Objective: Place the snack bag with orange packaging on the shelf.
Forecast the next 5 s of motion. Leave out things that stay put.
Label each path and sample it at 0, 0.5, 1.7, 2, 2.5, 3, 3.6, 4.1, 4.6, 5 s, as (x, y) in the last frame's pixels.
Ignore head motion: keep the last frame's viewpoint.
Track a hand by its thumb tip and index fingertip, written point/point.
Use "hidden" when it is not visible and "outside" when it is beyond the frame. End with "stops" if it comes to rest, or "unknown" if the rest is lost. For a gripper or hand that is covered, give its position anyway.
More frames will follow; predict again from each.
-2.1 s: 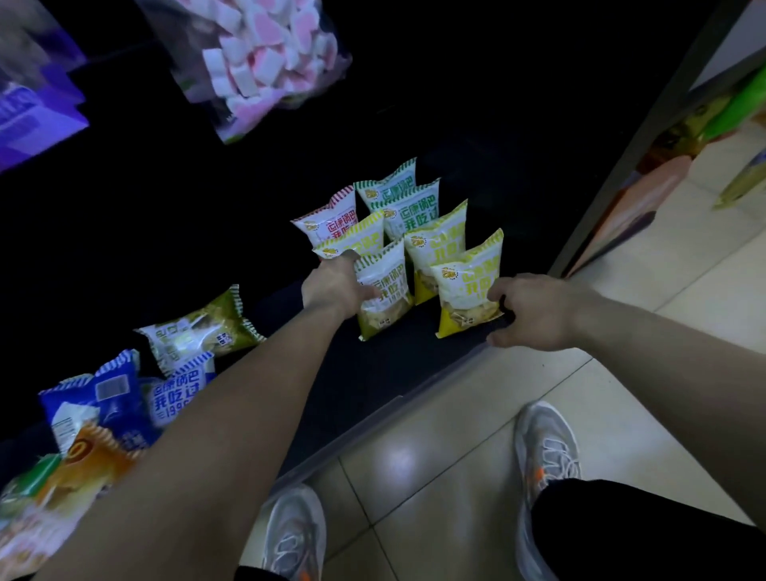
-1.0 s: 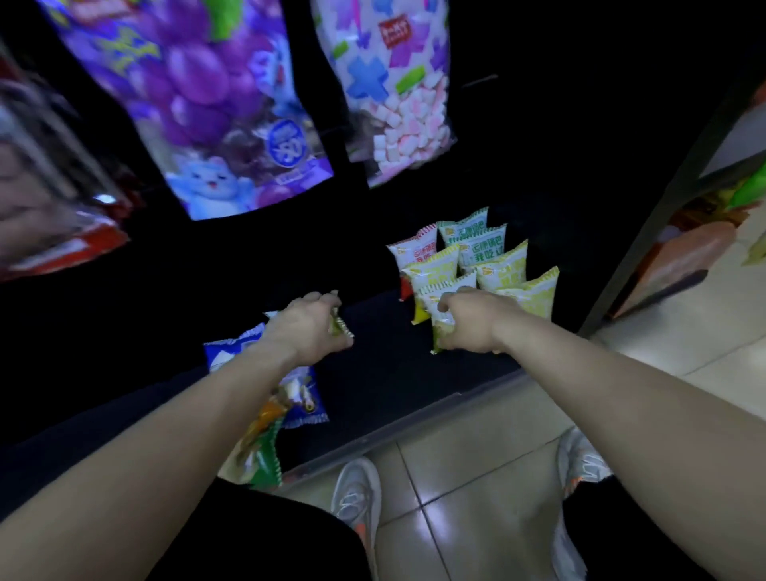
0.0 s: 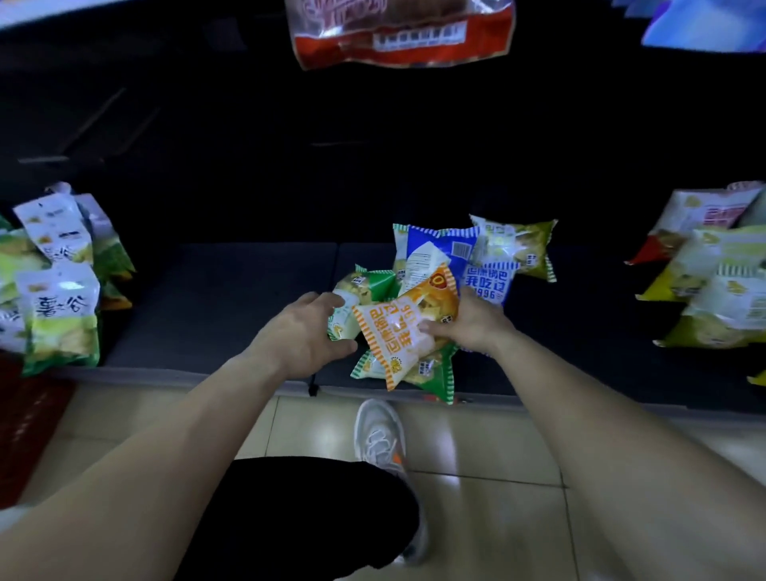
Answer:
orange and white snack bag: (407, 326) (401, 316) outside (742, 411) outside outside outside (762, 371) stops
left hand: (354, 342)/(339, 296) (359, 330)/(344, 286) (731, 397)/(711, 316) (750, 436)/(752, 344) outside outside/(756, 291) outside/(759, 314) outside/(765, 304) (492, 360)/(469, 311) (397, 337)/(385, 303)
right hand: (416, 326)/(451, 301) (399, 331)/(431, 292) outside outside/(758, 358) outside outside outside outside (647, 398)/(645, 354) (500, 346)/(508, 316)

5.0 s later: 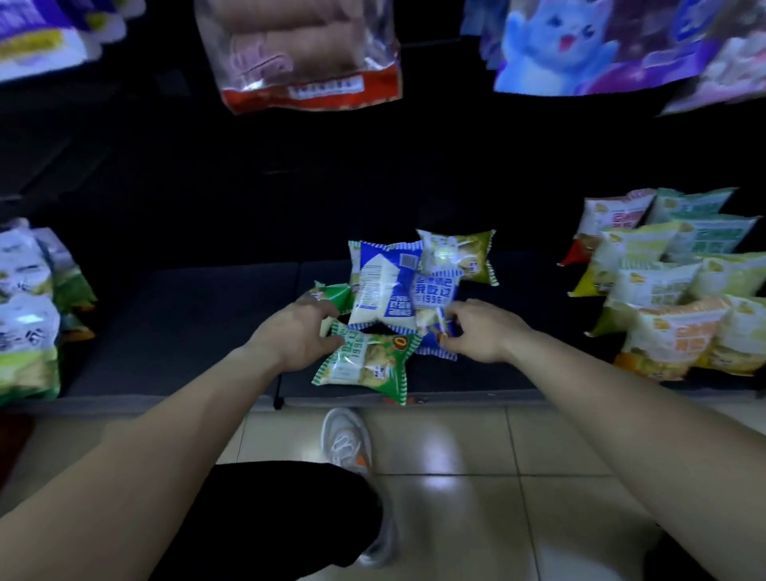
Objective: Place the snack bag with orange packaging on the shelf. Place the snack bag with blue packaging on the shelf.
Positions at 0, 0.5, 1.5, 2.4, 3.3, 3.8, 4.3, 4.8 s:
blue and white snack bag: (385, 285) (383, 280) (554, 326) (609, 338) (589, 376) (592, 403) (610, 386) (572, 299)
left hand: (343, 341)/(334, 312) (351, 308)/(342, 294) (558, 334)/(532, 267) (586, 352)/(593, 294) (592, 358)/(582, 288) (590, 392)/(575, 334) (603, 388)/(581, 335) (559, 300)/(553, 264)
right hand: (438, 343)/(446, 317) (368, 292)/(410, 280) (562, 389)/(567, 287) (624, 322)/(624, 330) (638, 316)/(634, 316) (616, 344)/(606, 341) (606, 361)/(613, 332) (661, 313)/(663, 296)

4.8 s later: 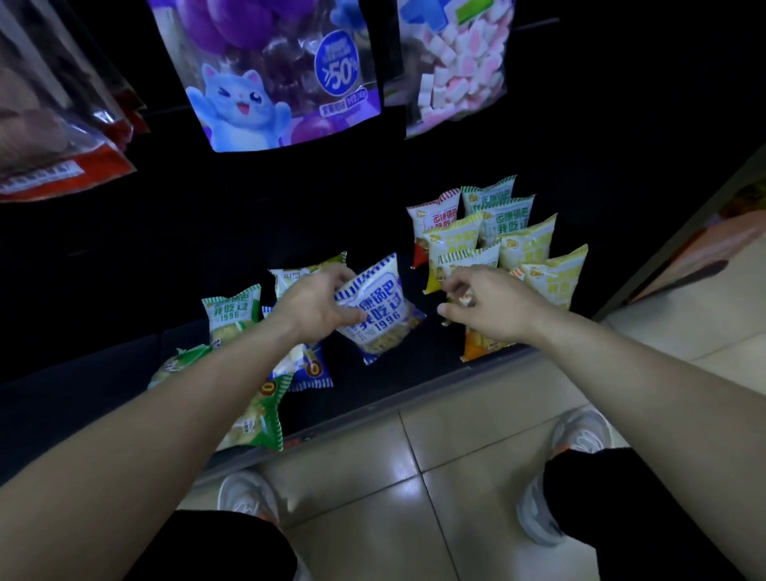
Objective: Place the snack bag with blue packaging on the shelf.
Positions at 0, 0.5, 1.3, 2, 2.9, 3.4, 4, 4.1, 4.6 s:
blue and white snack bag: (378, 309) (384, 260) (372, 234) stops
blue and white snack bag: (305, 363) (305, 363) (305, 363) (305, 363) (308, 300) (364, 314) (375, 286) (383, 284) (394, 269)
left hand: (368, 313)/(355, 283) (379, 261)/(372, 237) (356, 249)/(344, 222) (202, 372)/(195, 343) (241, 339)/(234, 308) (345, 338)/(339, 277) (372, 290)/(353, 249) (380, 287)/(361, 248) (391, 271)/(381, 236)
right hand: (438, 305)/(445, 288) (460, 285)/(464, 274) (418, 279)/(419, 269) (290, 348)/(311, 331) (309, 324)/(319, 285) (373, 354)/(364, 280) (452, 306)/(457, 273) (455, 301)/(459, 272) (441, 309)/(445, 284)

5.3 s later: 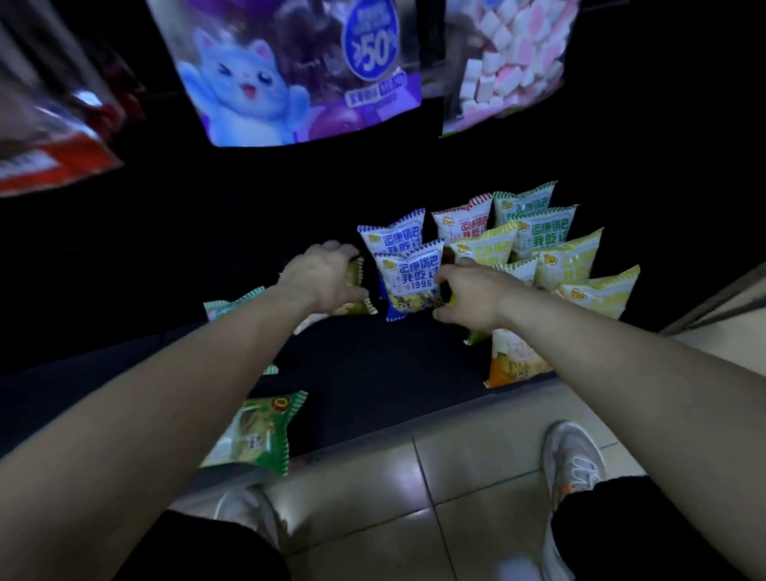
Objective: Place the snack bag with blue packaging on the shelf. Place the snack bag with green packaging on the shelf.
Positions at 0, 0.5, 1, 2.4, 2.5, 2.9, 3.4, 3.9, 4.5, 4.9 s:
olive-yellow and white snack bag: (341, 302) (341, 302) (327, 296) (418, 321) (427, 315) (418, 311) (433, 317) (435, 315) (420, 304) (420, 304)
left hand: (367, 294)/(355, 248) (210, 370)/(194, 322) (235, 349)/(228, 311) (409, 369)/(387, 307) (421, 357)/(399, 296) (415, 322)/(390, 270) (430, 319)/(414, 278) (431, 315)/(414, 272) (373, 312)/(357, 262) (198, 426)/(179, 372)
right hand: (430, 311)/(433, 273) (344, 343)/(352, 303) (313, 311)/(321, 272) (423, 392)/(443, 295) (437, 383)/(458, 281) (520, 327)/(525, 286) (506, 339)/(509, 302) (501, 341)/(506, 302) (428, 335)/(436, 299) (327, 397)/(332, 349)

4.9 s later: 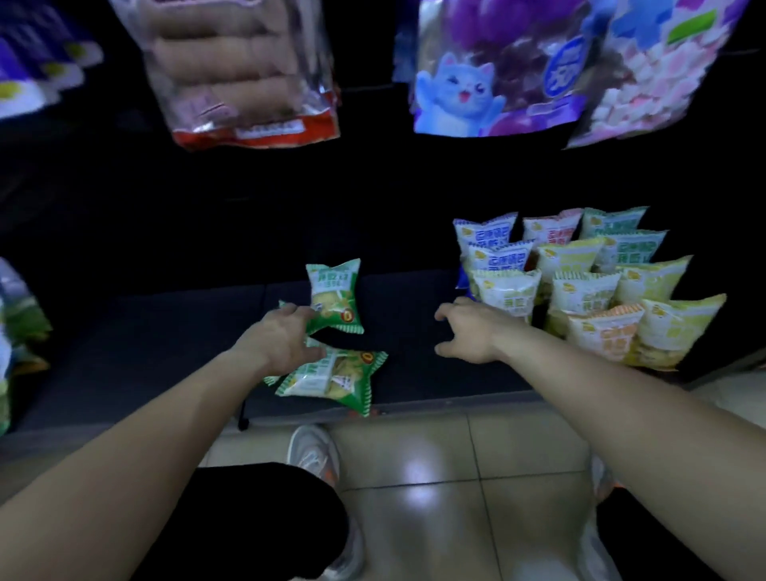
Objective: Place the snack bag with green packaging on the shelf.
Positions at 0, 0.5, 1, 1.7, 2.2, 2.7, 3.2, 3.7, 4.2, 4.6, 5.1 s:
green and white snack bag: (333, 375) (333, 381) (369, 373) (534, 344) (516, 355) (528, 346) (519, 349) stops
green and white snack bag: (288, 331) (288, 331) (288, 331) (288, 331) (288, 331) (288, 331) (288, 331) (288, 331) (288, 331) (263, 347) (319, 324)
left hand: (327, 350)/(312, 307) (294, 363)/(286, 329) (301, 358)/(290, 325) (540, 384)/(530, 327) (518, 374)/(510, 323) (526, 355)/(521, 307) (466, 338)/(466, 292) (288, 359)/(280, 319) (244, 344)/(233, 315) (238, 332)/(225, 307) (263, 329)/(248, 287)
right hand: (434, 348)/(436, 312) (326, 382)/(343, 342) (364, 395)/(380, 352) (559, 392)/(566, 308) (626, 384)/(631, 358) (618, 382)/(622, 358) (549, 346)/(554, 321) (388, 356)/(388, 317) (271, 326)/(298, 304) (270, 364)/(293, 322) (334, 352)/(350, 299)

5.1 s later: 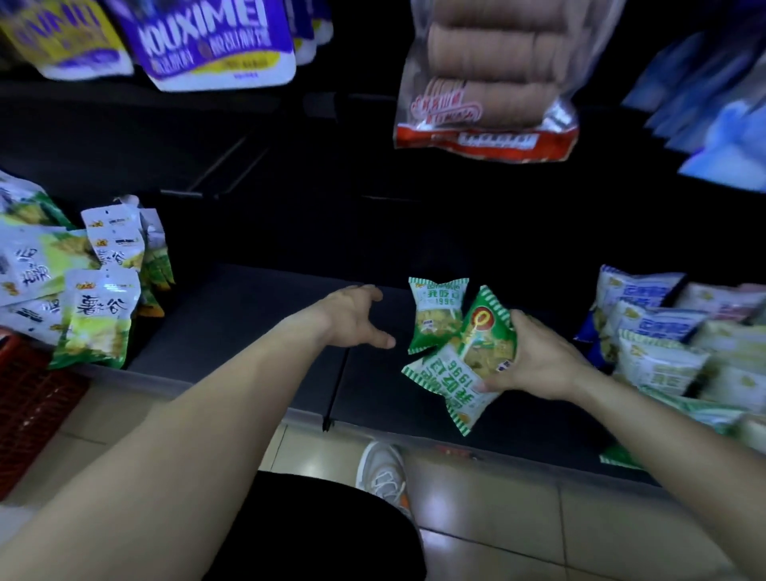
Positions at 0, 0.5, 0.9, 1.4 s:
green and white snack bag: (469, 359) (637, 376) (621, 393) (662, 360)
left hand: (395, 345)/(379, 294) (603, 405)/(574, 336) (598, 409)/(601, 334) (652, 358)/(618, 288)
right hand: (473, 392)/(493, 336) (662, 438)/(674, 329) (645, 431)/(675, 306) (663, 402)/(676, 322)

